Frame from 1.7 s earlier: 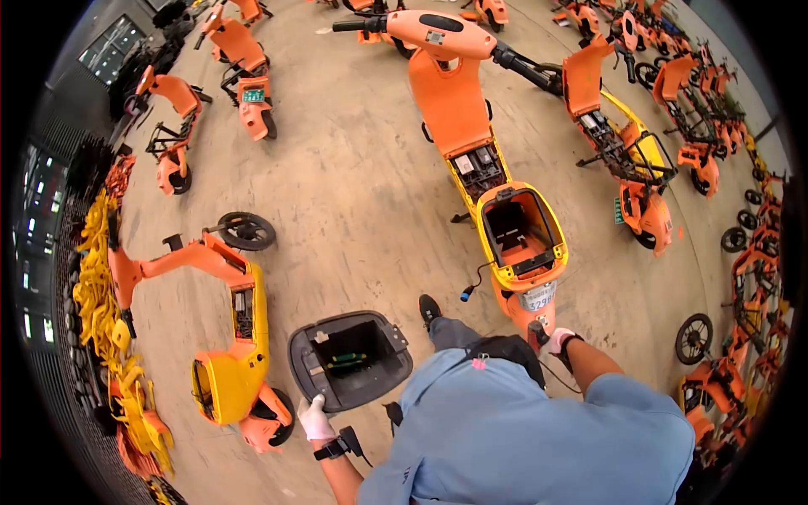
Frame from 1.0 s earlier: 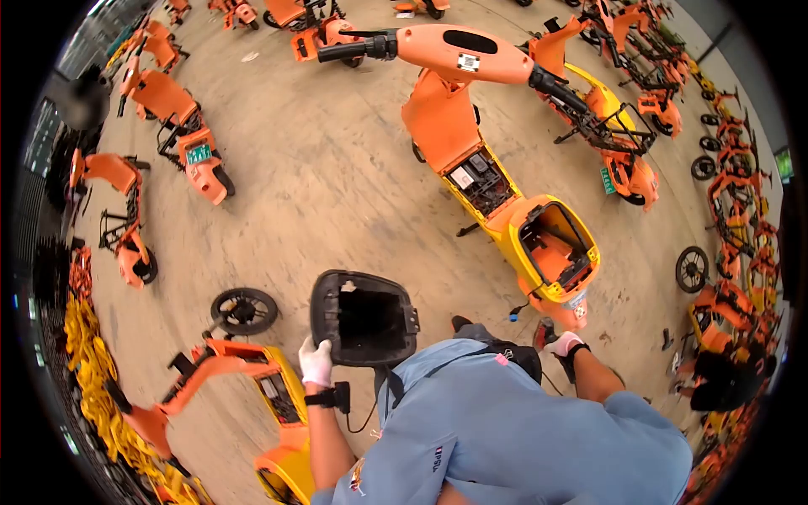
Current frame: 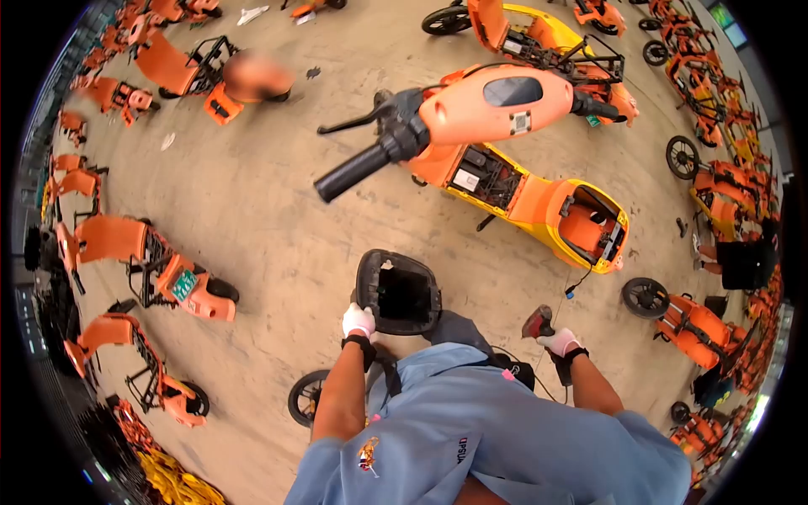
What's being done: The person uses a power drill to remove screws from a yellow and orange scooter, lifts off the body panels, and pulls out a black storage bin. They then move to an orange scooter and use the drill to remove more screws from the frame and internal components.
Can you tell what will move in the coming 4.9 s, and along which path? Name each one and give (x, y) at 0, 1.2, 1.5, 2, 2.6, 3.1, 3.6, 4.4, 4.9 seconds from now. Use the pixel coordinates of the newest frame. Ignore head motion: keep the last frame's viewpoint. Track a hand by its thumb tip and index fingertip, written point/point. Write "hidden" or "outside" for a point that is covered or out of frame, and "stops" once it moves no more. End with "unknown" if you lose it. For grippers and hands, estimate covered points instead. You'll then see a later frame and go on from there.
black plastic storage bin: (399, 293) (381, 273) (392, 259) (386, 272) (366, 242) stops
red and black cordless drill: (540, 326) (473, 235) (475, 235) (472, 221) (461, 215) (416, 211) (379, 191) (374, 186) (384, 207)
left hand: (368, 305)/(359, 307) (353, 243)/(359, 242) (385, 240)/(384, 224) (377, 287)/(379, 287) (417, 252)/(413, 247) (425, 213)/(429, 218) (390, 197)/(390, 198) (380, 199)/(378, 202) (366, 205)/(365, 201)
right hand: (538, 337)/(548, 344) (468, 242)/(471, 246) (467, 239)/(470, 243) (464, 227)/(468, 232) (455, 225)/(463, 226) (415, 226)/(423, 223) (407, 215)/(414, 211) (382, 205)/(379, 201) (386, 209)/(388, 204)

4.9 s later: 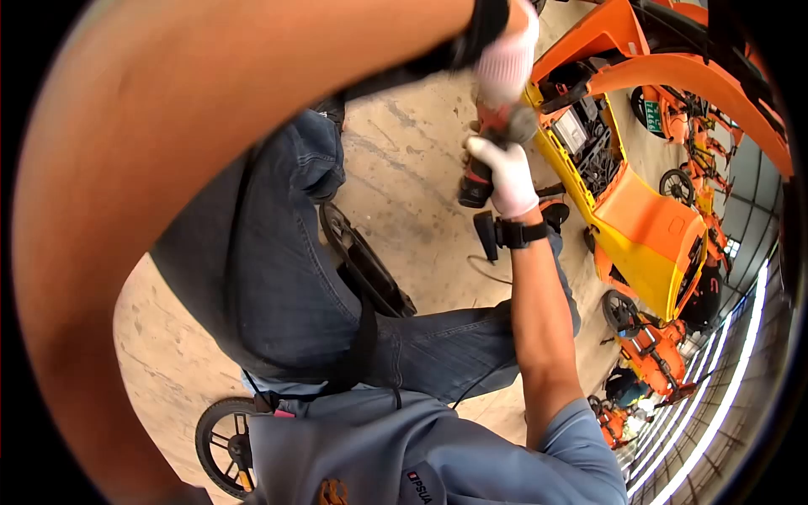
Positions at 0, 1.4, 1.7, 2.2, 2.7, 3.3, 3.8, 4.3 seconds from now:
red and black cordless drill: (497, 136) (508, 135) (508, 140) (513, 124) (517, 107) (494, 179) (495, 148) (461, 60)
left hand: (481, 114)/(456, 98) (523, 100)/(512, 109) (524, 99)/(510, 107) (533, 102)/(511, 100) (528, 107)/(500, 100) (415, 120)/(412, 119) (496, 166)/(499, 170) (479, 81)/(469, 80)
right hand: (478, 140)/(473, 126) (501, 153)/(517, 133) (495, 150)/(513, 132) (495, 136)/(501, 132) (485, 148)/(503, 142) (485, 193)/(497, 177) (474, 159)/(484, 157) (469, 160)/(464, 154)

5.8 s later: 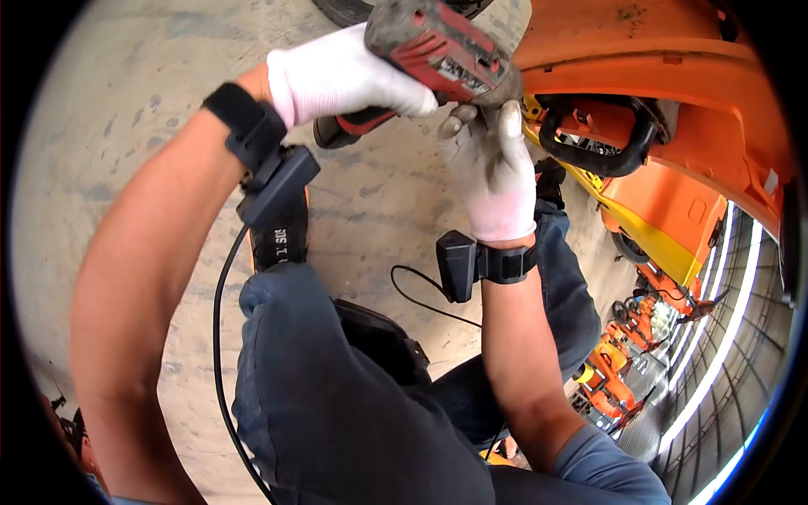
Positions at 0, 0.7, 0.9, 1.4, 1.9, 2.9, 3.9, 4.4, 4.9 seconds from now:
red and black cordless drill: (436, 57) (454, 81) (453, 88) (452, 81) (449, 77) (454, 76) (448, 82) (445, 79) (452, 78)
left hand: (430, 104)/(442, 76) (443, 119)/(455, 83) (445, 120)/(461, 77) (440, 115)/(451, 81) (441, 115)/(452, 85) (427, 108)/(464, 67) (429, 115)/(449, 89) (422, 104)/(442, 88) (441, 108)/(467, 75)
right hand: (519, 105)/(492, 79) (531, 113)/(498, 84) (530, 120)/(498, 90) (525, 114)/(497, 87) (617, 189)/(597, 170) (653, 174)/(615, 153) (657, 175)/(617, 162) (659, 173)/(616, 161) (663, 184)/(619, 157)

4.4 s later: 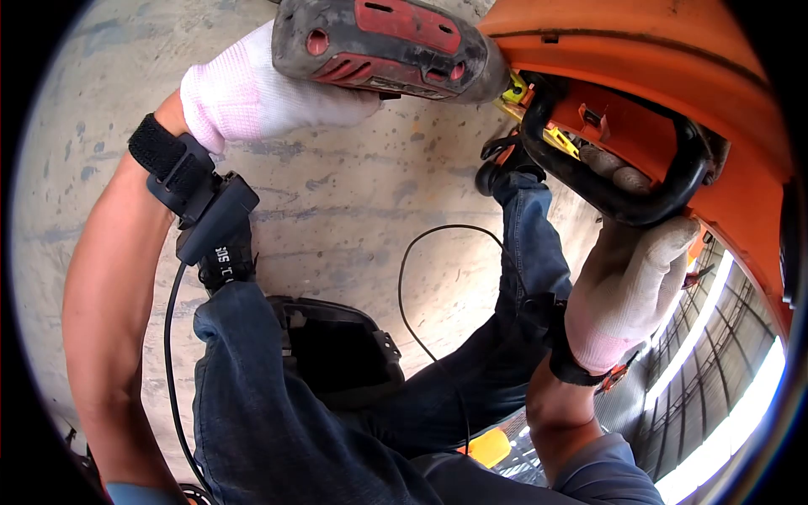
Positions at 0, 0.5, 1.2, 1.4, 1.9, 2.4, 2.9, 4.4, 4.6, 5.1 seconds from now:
left hand: (353, 90)/(382, 64) (375, 100)/(415, 44) (381, 102)/(426, 41) (394, 93)/(426, 46) (380, 103)/(388, 80) (382, 104)/(382, 86) (376, 107)/(393, 84) (384, 81)/(397, 54) (385, 81)/(405, 53) (383, 88)/(394, 69)
right hand: (694, 224)/(632, 178) (693, 232)/(635, 172) (696, 234)/(643, 159) (692, 231)/(647, 165) (694, 237)/(643, 161) (696, 242)/(649, 159) (691, 231)/(644, 177) (694, 233)/(652, 164) (692, 231)/(647, 167) (685, 228)/(650, 171)

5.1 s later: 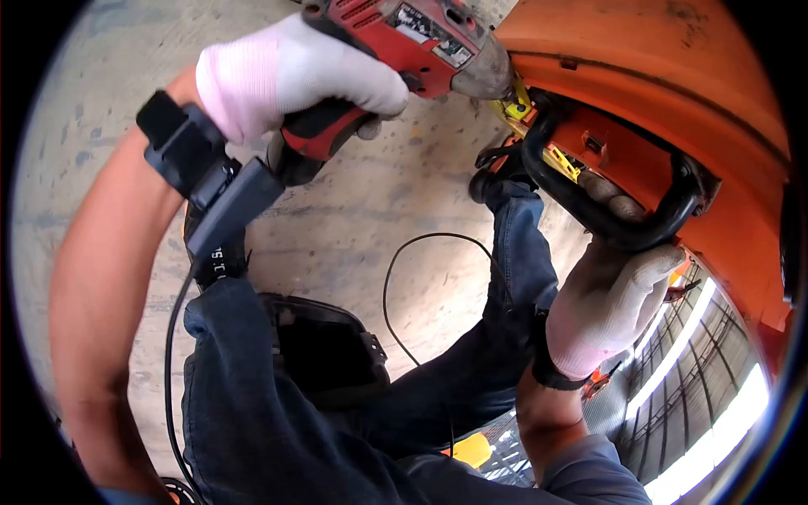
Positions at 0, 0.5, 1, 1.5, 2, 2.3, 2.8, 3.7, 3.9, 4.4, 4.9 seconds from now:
red and black cordless drill: (398, 57) (228, 132) (200, 149) (189, 177) (201, 165) (204, 158) (207, 161) (217, 148) (260, 118) (387, 18) (392, 64)
left hand: (395, 98)/(406, 79) (243, 195)/(277, 128) (216, 224)/(243, 155) (208, 257)/(232, 176) (218, 243)/(240, 173) (220, 236)/(247, 172) (214, 236)/(248, 169) (215, 226)/(259, 160) (267, 188)/(303, 128) (370, 79)/(389, 48) (384, 116)/(406, 73)
right hand: (673, 250)/(644, 194) (463, 249)/(463, 220) (312, 237)/(314, 179) (249, 187)/(240, 140) (284, 155)/(251, 143) (274, 151)/(242, 140) (273, 161)/(255, 131) (297, 155)/(271, 140) (388, 103)/(320, 97) (503, 60)/(443, 17) (500, 90)/(440, 50)

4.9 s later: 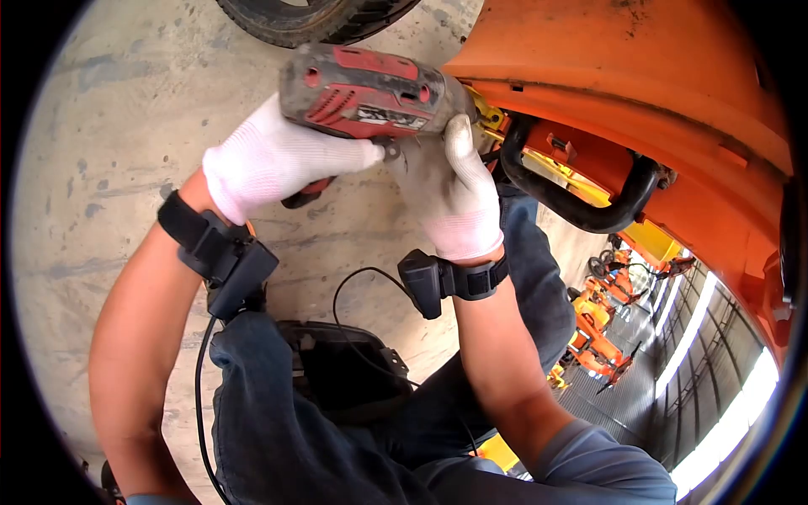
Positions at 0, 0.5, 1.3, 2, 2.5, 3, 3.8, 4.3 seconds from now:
red and black cordless drill: (372, 101) (372, 100) (371, 98) (278, 177) (206, 180) (199, 191) (503, 385) (588, 275)
left hand: (372, 149)/(386, 107) (377, 152)/(389, 107) (392, 145)/(399, 124) (298, 213)/(308, 194) (218, 211)/(232, 183) (206, 219)/(219, 195) outside unknown
right hand: (468, 110)/(413, 80) (474, 107)/(418, 78) (473, 100)/(422, 88) (291, 251)/(296, 187) (336, 114)/(349, 110) (369, 327)/(354, 317) (504, 392)/(488, 376) (579, 311)/(582, 278)

